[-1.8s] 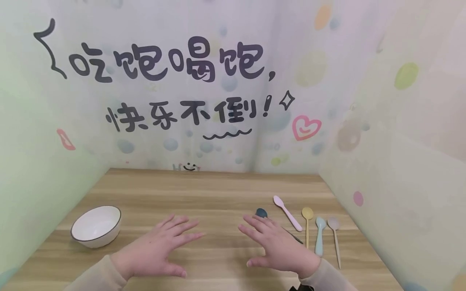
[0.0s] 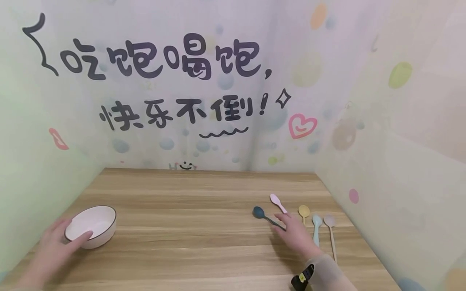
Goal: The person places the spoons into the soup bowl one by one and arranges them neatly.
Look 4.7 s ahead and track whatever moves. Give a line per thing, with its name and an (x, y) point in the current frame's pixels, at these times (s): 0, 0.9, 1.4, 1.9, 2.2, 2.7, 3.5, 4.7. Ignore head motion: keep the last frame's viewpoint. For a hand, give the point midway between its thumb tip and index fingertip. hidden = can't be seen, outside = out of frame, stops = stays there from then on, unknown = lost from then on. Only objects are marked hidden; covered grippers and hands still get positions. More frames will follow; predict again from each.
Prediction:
white bowl with dark rim: (91, 226) (105, 225) (120, 226) (139, 225) (153, 224) (172, 225) (196, 224) (222, 222)
left hand: (81, 224) (93, 225) (110, 225) (131, 225) (145, 225) (165, 224) (190, 222) (216, 220)
right hand: (273, 219) (279, 226) (280, 226) (279, 226) (277, 226) stops

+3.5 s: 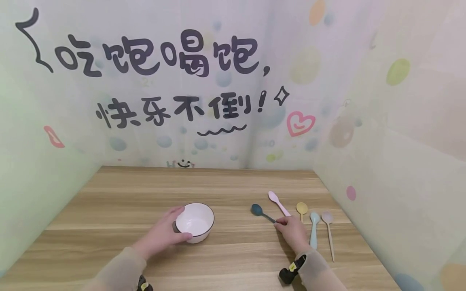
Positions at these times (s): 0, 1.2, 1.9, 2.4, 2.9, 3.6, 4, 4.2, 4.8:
white bowl with dark rim: (194, 222) (220, 220) stops
dark teal spoon: (270, 219) (270, 219) (271, 217) (262, 206) (247, 206) (232, 211) stops
left hand: (189, 220) (214, 218) (211, 218) (212, 220) (211, 223) stops
right hand: (274, 224) (273, 224) (274, 221) (267, 212) (253, 208) (238, 211) (235, 211) stops

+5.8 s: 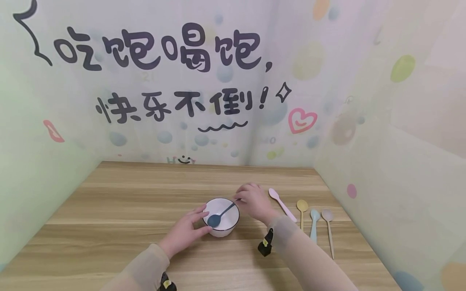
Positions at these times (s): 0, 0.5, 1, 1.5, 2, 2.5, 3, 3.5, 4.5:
right hand: (234, 200) (242, 199) (253, 201) (262, 204) (273, 204) (283, 205) (286, 206) (285, 211) (284, 212)

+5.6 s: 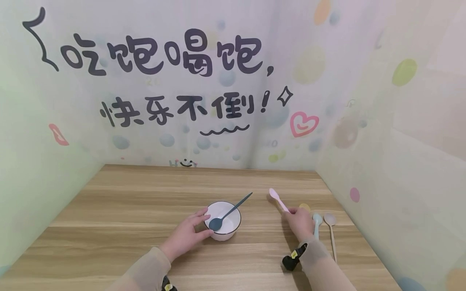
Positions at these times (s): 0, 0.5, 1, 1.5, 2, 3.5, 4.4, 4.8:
light pink spoon: (283, 206) (280, 195) (271, 192) (264, 191) (255, 197) (236, 215) (232, 215) (231, 215)
right hand: (284, 212) (282, 204) (275, 200) (269, 200) (263, 206) (246, 215) (240, 213) (238, 213)

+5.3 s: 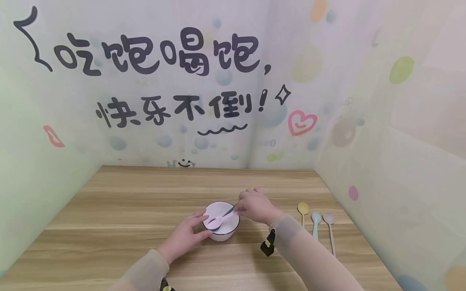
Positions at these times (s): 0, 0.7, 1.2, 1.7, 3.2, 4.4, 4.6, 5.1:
right hand: (235, 213) (238, 209) (247, 204) (261, 201) (313, 213) (328, 235) stops

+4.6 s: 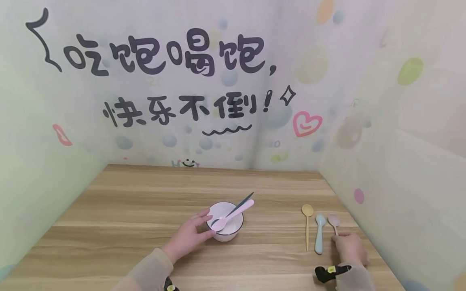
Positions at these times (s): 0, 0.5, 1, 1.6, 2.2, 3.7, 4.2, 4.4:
grey-beige spoon: (336, 233) (336, 233) (337, 234) (340, 233) (339, 224) (297, 202) (286, 201) (282, 201)
right hand: (333, 236) (333, 236) (338, 241) (342, 240) (340, 229) (298, 208) (287, 205) (283, 206)

